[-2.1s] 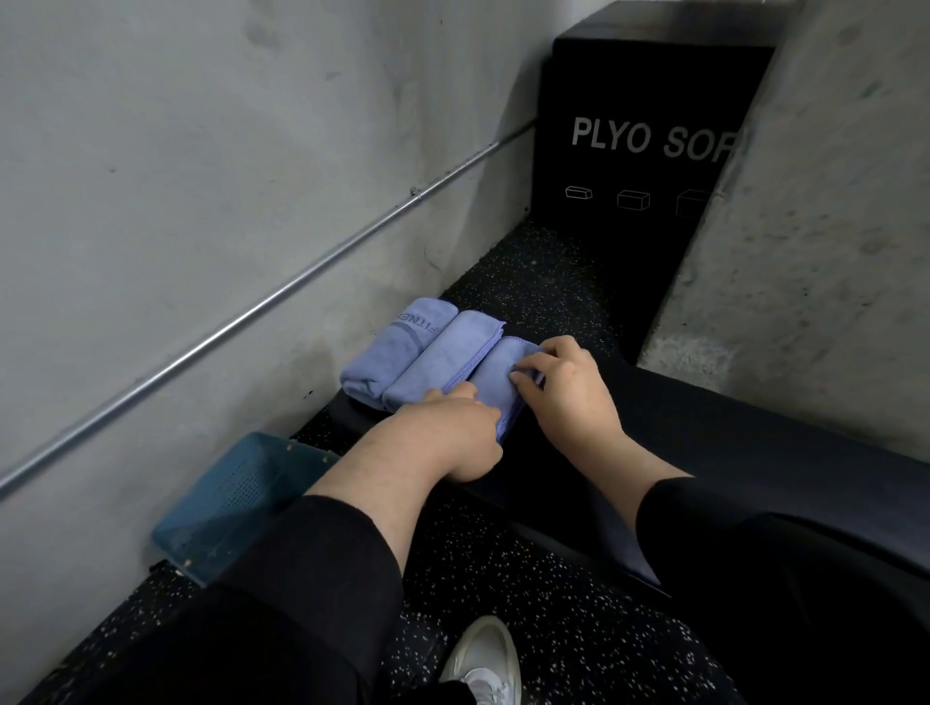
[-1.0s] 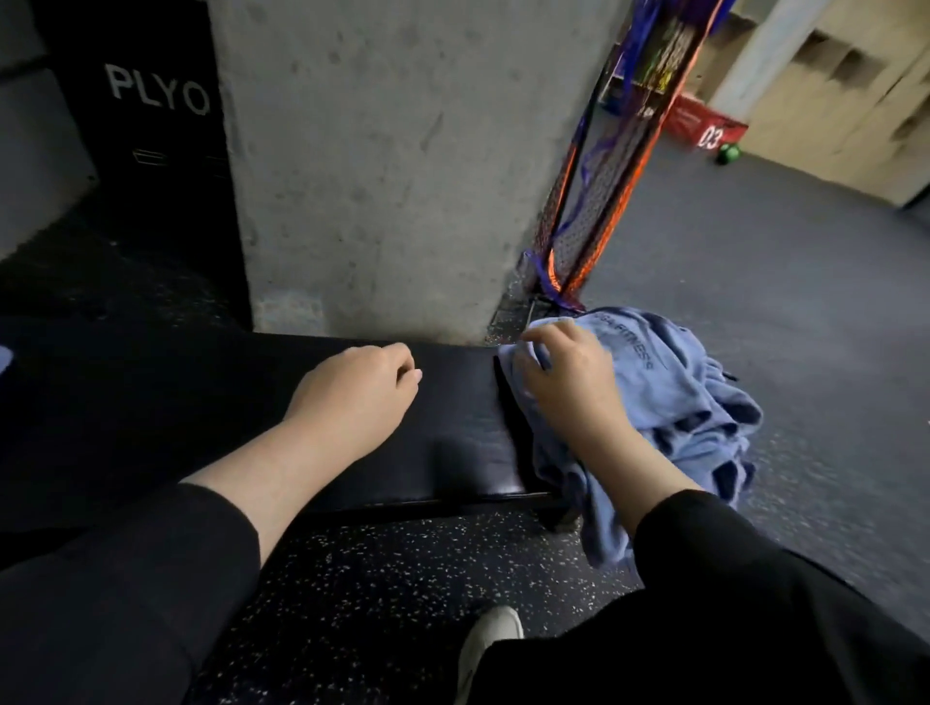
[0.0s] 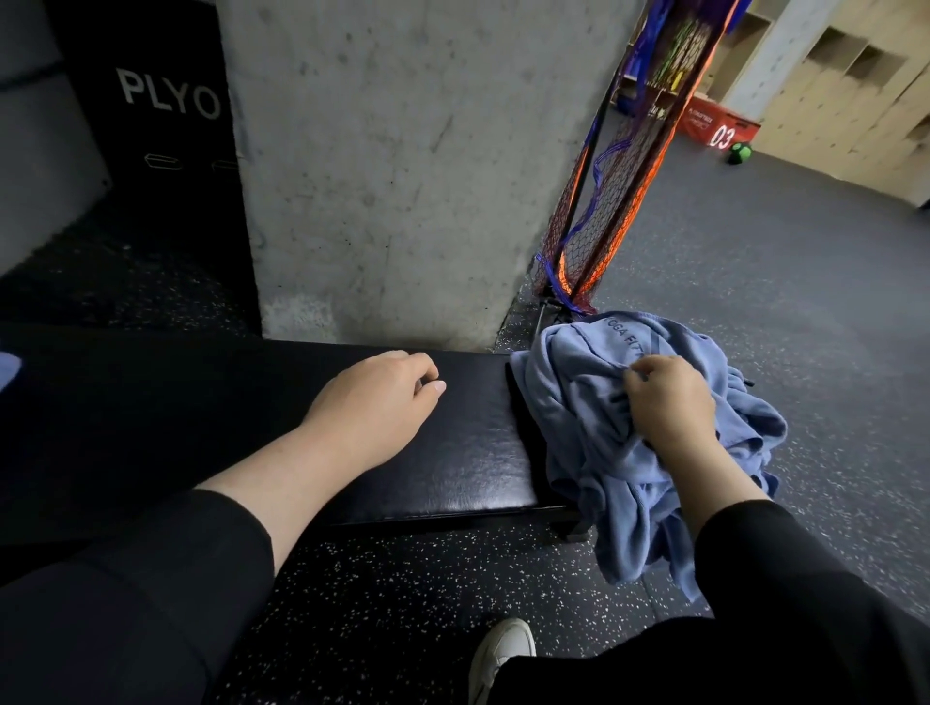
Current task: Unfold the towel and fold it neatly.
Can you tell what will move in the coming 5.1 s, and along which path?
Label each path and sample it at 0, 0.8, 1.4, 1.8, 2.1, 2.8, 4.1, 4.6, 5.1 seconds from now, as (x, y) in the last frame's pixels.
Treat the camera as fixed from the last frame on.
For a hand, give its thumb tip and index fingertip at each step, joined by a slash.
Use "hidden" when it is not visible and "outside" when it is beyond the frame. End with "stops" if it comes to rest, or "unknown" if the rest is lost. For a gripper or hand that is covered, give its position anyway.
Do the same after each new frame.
blue microfiber towel: (618, 381) (592, 391) (444, 449) (425, 442) (355, 434) (333, 438) (352, 399) (365, 396) (356, 378)
left hand: (437, 374)/(432, 388) (453, 351)/(447, 324) (392, 317)/(407, 344) (340, 308)/(366, 323) (237, 264)/(270, 271) (314, 476)/(292, 428) (325, 406)/(302, 355) (334, 399)/(348, 394) (248, 305)/(258, 278)
right hand: (634, 371)/(631, 392) (483, 314)/(477, 329) (433, 329)/(419, 328) (456, 442)/(467, 415) (429, 403)/(435, 408) (391, 414)/(410, 407) (408, 368)/(401, 379) (413, 344)/(408, 348) (444, 335)/(433, 338)

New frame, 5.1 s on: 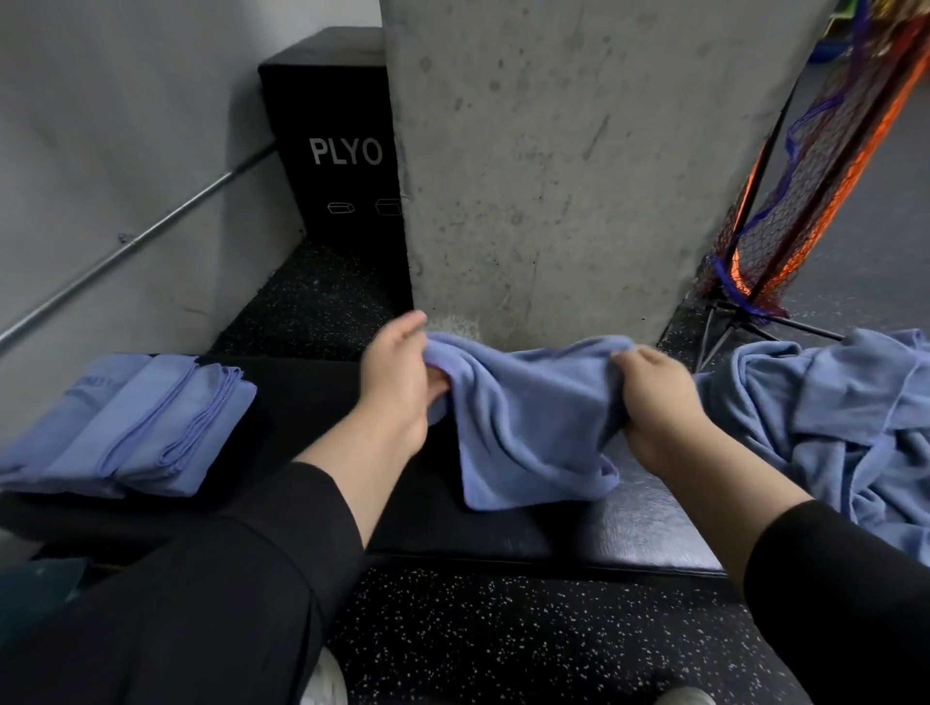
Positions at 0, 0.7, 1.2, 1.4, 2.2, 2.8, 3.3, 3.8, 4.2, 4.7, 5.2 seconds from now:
blue microfiber towel: (530, 419) (498, 427) (514, 421) (512, 417) (502, 408) (501, 440) (506, 451) (506, 460) (506, 465) (509, 447) (514, 483)
left hand: (421, 339)/(429, 313) (423, 411)/(420, 413) (467, 372)/(460, 366) (440, 354)/(455, 347) (384, 356)/(403, 357) (394, 419)/(401, 391) (402, 472)/(414, 442) (409, 489)/(405, 456) (414, 541)/(419, 508) (418, 493)/(394, 507) (392, 506)/(375, 514)
right hand: (615, 362)/(602, 366) (565, 400)/(554, 414) (574, 382)/(559, 387) (577, 356)/(566, 367) (594, 378)/(595, 384) (610, 451)/(599, 445) (597, 475)/(603, 447) (614, 489)/(611, 479) (624, 557)/(626, 536) (635, 491)/(639, 498) (652, 496)/(670, 521)

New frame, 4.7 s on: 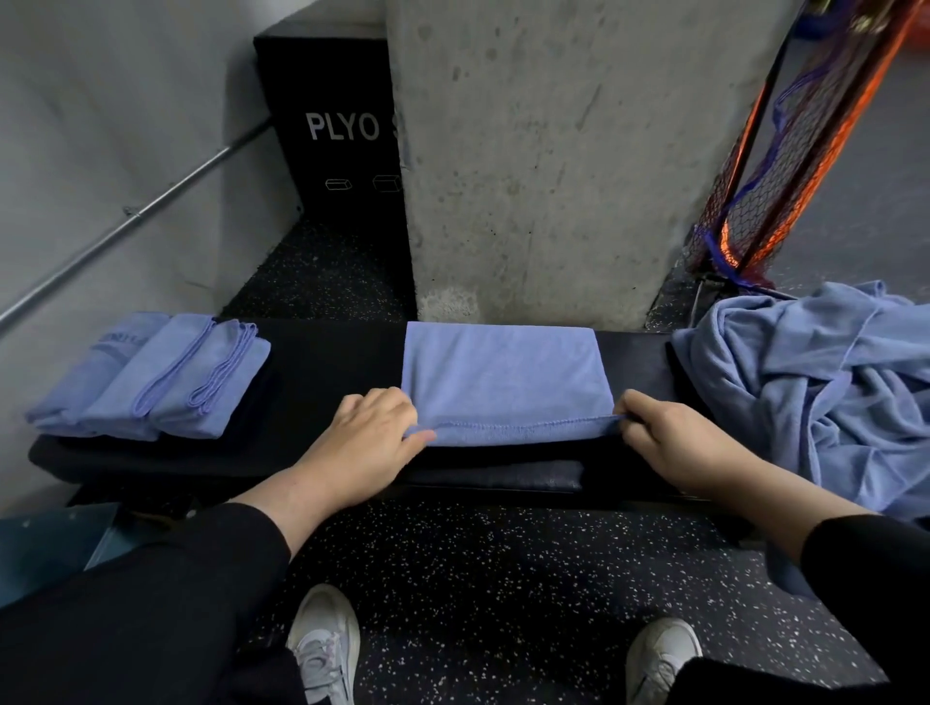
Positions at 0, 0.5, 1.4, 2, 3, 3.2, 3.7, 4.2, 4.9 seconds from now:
blue microfiber towel: (507, 388) (512, 416) (505, 403) (503, 425) (501, 431) (498, 428) (500, 414) (494, 444) (495, 438)
left hand: (426, 429)/(404, 443) (403, 438)/(388, 444) (413, 343)/(407, 360) (399, 404)/(380, 427) (413, 359)/(400, 378) (412, 381)/(402, 396) (395, 311)/(395, 335) (405, 356)/(399, 374) (396, 338)/(396, 345)
right hand: (621, 426)/(624, 430) (635, 427)/(651, 446) (596, 355)/(597, 363) (607, 422)/(621, 436) (591, 366)/(596, 386) (587, 399)/(602, 419) (604, 319)/(605, 332) (588, 367)/(584, 382) (588, 353)/(591, 357)

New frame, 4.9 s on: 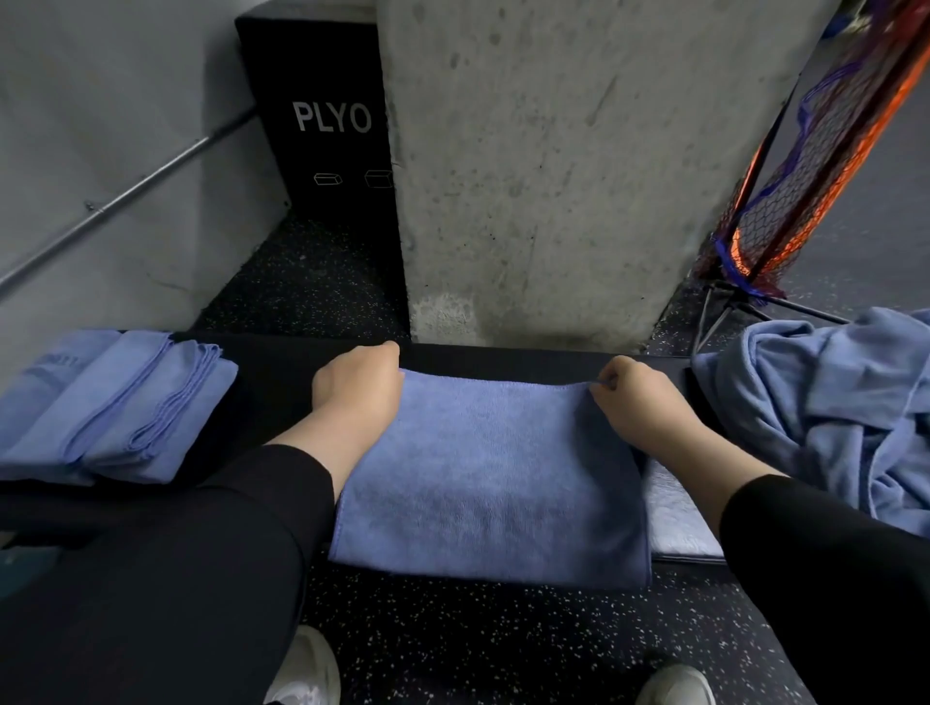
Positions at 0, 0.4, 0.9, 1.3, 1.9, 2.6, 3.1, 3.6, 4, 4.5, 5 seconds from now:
blue microfiber towel: (494, 480) (494, 481) (494, 469) (510, 425) (535, 441) (492, 442) (500, 446) (514, 446) (509, 453) (503, 426) (502, 443)
left hand: (382, 363)/(382, 371) (396, 381)/(409, 367) (378, 360)/(361, 369) (309, 293)/(314, 292) (329, 287)/(347, 287) (435, 444)/(440, 397) (414, 457)/(405, 405) (415, 486)/(418, 427) (459, 557)/(459, 498) (447, 495)/(459, 475) (370, 454)/(362, 479)
right hand: (600, 382)/(603, 387) (593, 406)/(592, 391) (605, 378)/(637, 379) (706, 310)/(758, 308) (748, 297)/(767, 289) (530, 444)/(535, 400) (585, 458)/(602, 406) (637, 467)/(629, 442) (603, 579)/(594, 528) (611, 477)/(619, 479) (659, 475)/(671, 489)

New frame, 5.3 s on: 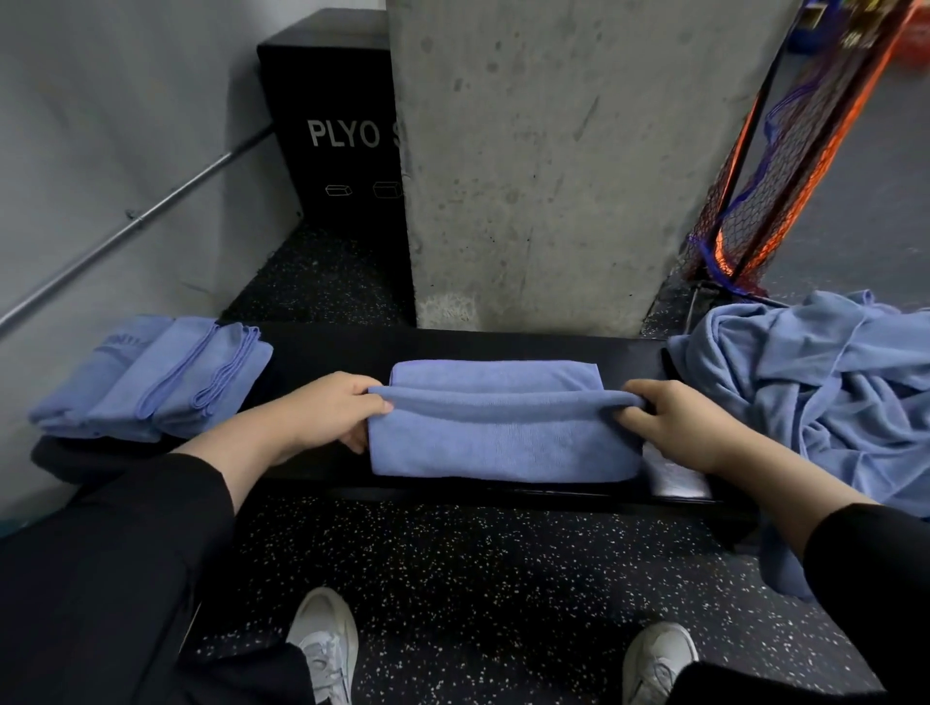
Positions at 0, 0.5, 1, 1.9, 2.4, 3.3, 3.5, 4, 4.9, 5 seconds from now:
blue microfiber towel: (503, 424) (502, 403) (496, 402) (505, 393) (498, 397) (490, 392) (486, 393) (486, 375) (482, 416) (481, 410)
left hand: (386, 406)/(391, 421) (393, 358)/(392, 373) (449, 389)/(447, 377) (422, 377)/(430, 378) (453, 392)/(439, 369) (469, 425)/(472, 385) (459, 452)/(465, 399) (463, 413)/(452, 424) (432, 383)/(424, 399) (430, 371)/(422, 386)
right hand: (621, 413)/(638, 425) (595, 357)/(608, 375) (549, 374)/(549, 361) (571, 388)/(567, 389) (550, 408)/(555, 407) (527, 472)/(517, 444) (531, 467)/(521, 445) (519, 424)/(526, 413) (527, 382)/(541, 404) (524, 367)/(543, 392)

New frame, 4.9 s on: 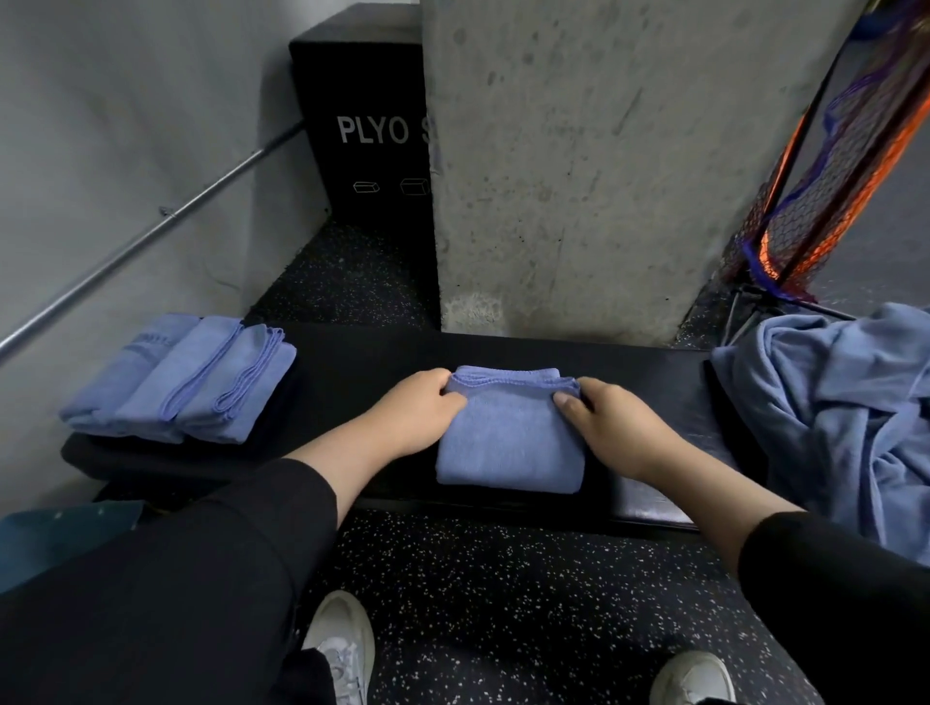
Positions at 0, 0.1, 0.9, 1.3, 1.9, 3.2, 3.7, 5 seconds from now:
blue microfiber towel: (510, 430) (509, 423) (505, 425) (510, 422) (512, 422) (510, 387) (432, 359) (224, 353)
left hand: (457, 393)/(448, 410) (456, 380)/(447, 395) (489, 424)/(491, 380) (493, 422)/(491, 378) (489, 442)/(464, 447) (487, 394)/(475, 370) (409, 362)/(395, 363) (198, 373)/(175, 355)
right hand: (558, 396)/(573, 420) (555, 379)/(575, 407) (521, 426)/(522, 384) (529, 441)/(529, 411) (532, 463)/(547, 435) (550, 360)/(545, 363) (461, 341)/(454, 338) (245, 323)/(257, 300)

